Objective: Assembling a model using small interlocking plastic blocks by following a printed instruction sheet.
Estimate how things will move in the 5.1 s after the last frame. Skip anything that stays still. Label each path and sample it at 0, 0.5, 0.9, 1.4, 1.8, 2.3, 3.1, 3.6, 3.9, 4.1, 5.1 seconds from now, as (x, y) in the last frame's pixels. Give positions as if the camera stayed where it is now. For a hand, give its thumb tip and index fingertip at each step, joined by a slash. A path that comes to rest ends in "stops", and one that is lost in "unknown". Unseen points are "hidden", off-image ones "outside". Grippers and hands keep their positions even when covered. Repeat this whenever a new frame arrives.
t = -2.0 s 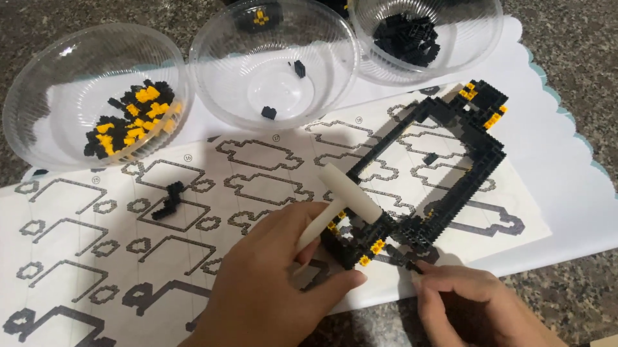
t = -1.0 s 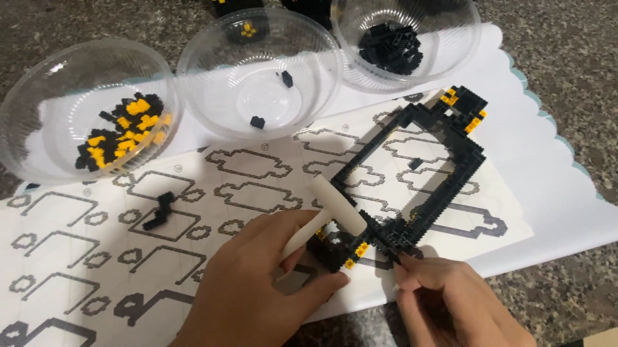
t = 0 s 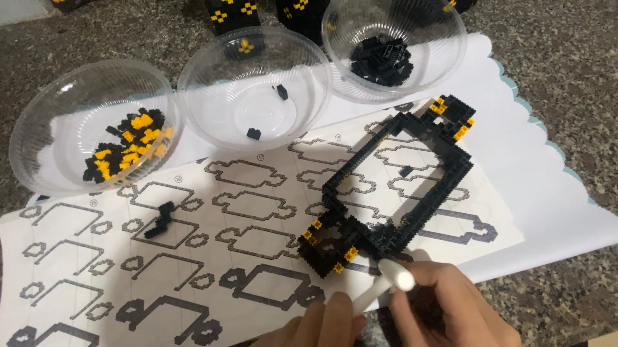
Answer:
black and yellow block frame: (391, 185) (391, 185) (398, 183) (375, 152) (356, 163) (358, 176) (341, 194) (330, 195) (334, 200) (332, 202) (350, 200)
small white plastic mallet: (382, 283) (367, 266) (345, 215) (205, 216) (158, 229) (210, 191) (193, 220) (185, 203) stops
long thin black block strip: (427, 239) (469, 222) (502, 209) (504, 198) (506, 190) (508, 180) stops
small black block: (406, 171) (406, 171) (406, 171) hidden hidden hidden (436, 107) (418, 122) (418, 125) (417, 126) (416, 132)
left hand: (360, 303)/(344, 306) (337, 292)/(320, 288) (352, 269)/(322, 236) (234, 237)/(265, 230) (164, 239)/(239, 217) (194, 216)/(243, 204) (204, 199)/(233, 224) (198, 192)/(227, 210) (206, 197)/(216, 216) (207, 195)/(220, 215) (215, 202)/(237, 220)
right hand: (392, 274)/(388, 280) (401, 277)/(399, 290) (546, 244)/(547, 236) (456, 211)/(437, 176) (459, 189)/(441, 183) (527, 85)/(507, 52) (444, 105)/(439, 85) (428, 119)/(423, 109) (426, 121)/(419, 112) (426, 125)/(418, 115) (420, 134)/(415, 121)

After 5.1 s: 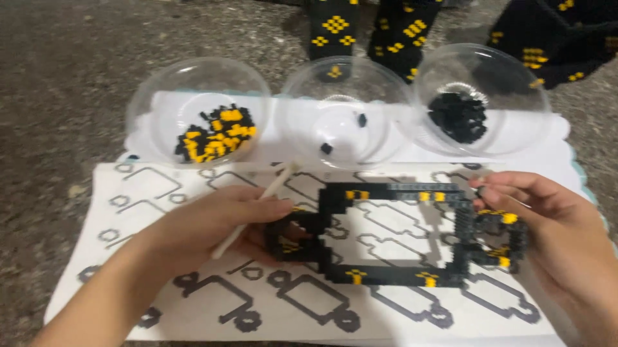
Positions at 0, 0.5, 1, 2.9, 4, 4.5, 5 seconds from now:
black and yellow block frame: (394, 234) (401, 239) (381, 245) (414, 279) stops
small white plastic mallet: (263, 200) (260, 207) (266, 181) (236, 119) (323, 271) (319, 267) (341, 224)
small black block: (480, 192) (474, 193) hidden hidden hidden hidden (442, 229)
small cream pry tool: hidden hidden hidden hidden (414, 238) (419, 218) (426, 220)
left hand: (289, 204)/(298, 224) (296, 221)/(268, 230) (288, 226)/(262, 218) (197, 147)/(237, 200) (327, 295)/(318, 272) (322, 288)/(313, 261) (329, 232)/(330, 226)
right hand: (486, 196)/(483, 182) (479, 195)/(479, 184) (467, 200)/(468, 193) (501, 283)/(496, 275) (419, 249)/(412, 235) (433, 231)/(422, 220) (444, 244)/(431, 222)

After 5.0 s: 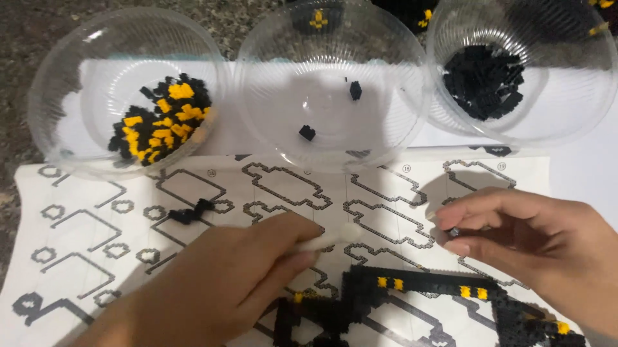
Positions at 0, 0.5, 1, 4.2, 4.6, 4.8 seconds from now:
small white plastic mallet: (323, 241) (370, 206) (363, 209) (349, 210) stops
small cream pry tool: (434, 220) (404, 217) hidden hidden hidden hidden
left hand: (307, 258)/(312, 240) (355, 221)/(359, 219) (352, 234)/(355, 225) (340, 229)/(339, 234) stops
right hand: (454, 251)/(440, 222) (425, 230)/(409, 232) (427, 220)/(408, 207) unknown

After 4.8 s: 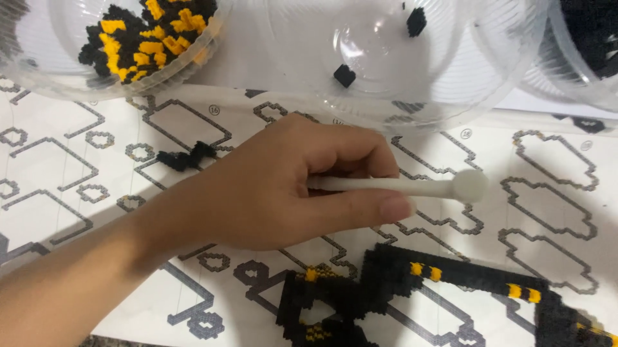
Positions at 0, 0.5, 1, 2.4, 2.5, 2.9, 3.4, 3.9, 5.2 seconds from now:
black and yellow block frame: (449, 302) (449, 302) (449, 302) (449, 302) (449, 302) (449, 302) (449, 302) (449, 302) (411, 300)
small white plastic mallet: (413, 187) (413, 198) (416, 205) (413, 207) (413, 207) (413, 208) (411, 208) (432, 213) (371, 199)
small black block: hidden hidden (502, 176) (544, 178) (543, 178) (540, 179) (535, 179) hidden (489, 213)
left hand: (403, 216)/(387, 219) (401, 227)/(381, 228) (402, 235)/(381, 232) (401, 236)/(380, 234) (401, 239)/(380, 235) (400, 239)/(379, 236) (400, 240)/(377, 236) (402, 235)/(395, 221) (383, 326)/(359, 308)

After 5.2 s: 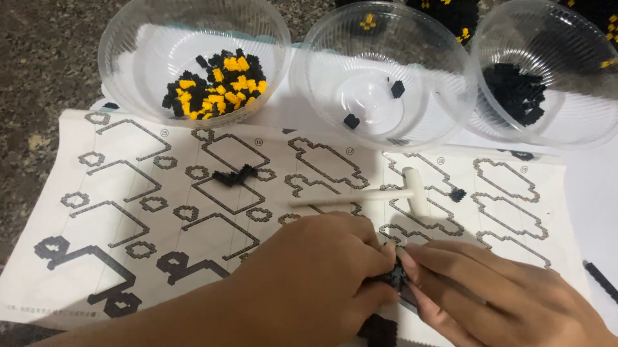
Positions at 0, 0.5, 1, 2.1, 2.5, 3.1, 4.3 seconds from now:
black and yellow block frame: (410, 299) (408, 299) (415, 294) (419, 295) (412, 297) (413, 298) (428, 294)
left hand: (393, 291)/(372, 286) (383, 294)/(375, 284) (386, 269)/(370, 288) (374, 287)/(366, 291) (392, 291)/(372, 277) (376, 302)/(369, 283) (389, 307)/(373, 278)
right hand: (413, 290)/(414, 266) (418, 290)/(412, 265) (434, 295)/(412, 264) (424, 285)/(420, 255) (424, 292)/(416, 258) (420, 301)/(404, 262) (440, 280)/(443, 266)

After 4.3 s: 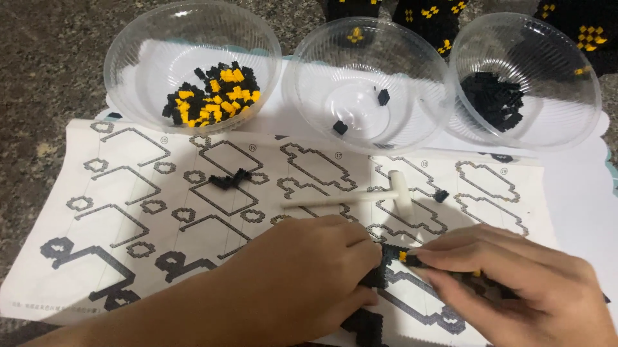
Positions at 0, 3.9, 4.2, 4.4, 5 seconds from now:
black and yellow block frame: (415, 287) (412, 252) (414, 247) (413, 247) (416, 265)
left hand: (378, 299)/(364, 272) (388, 241)/(392, 237) (383, 239)/(388, 242) (384, 238)/(392, 238) (382, 244)/(392, 235)

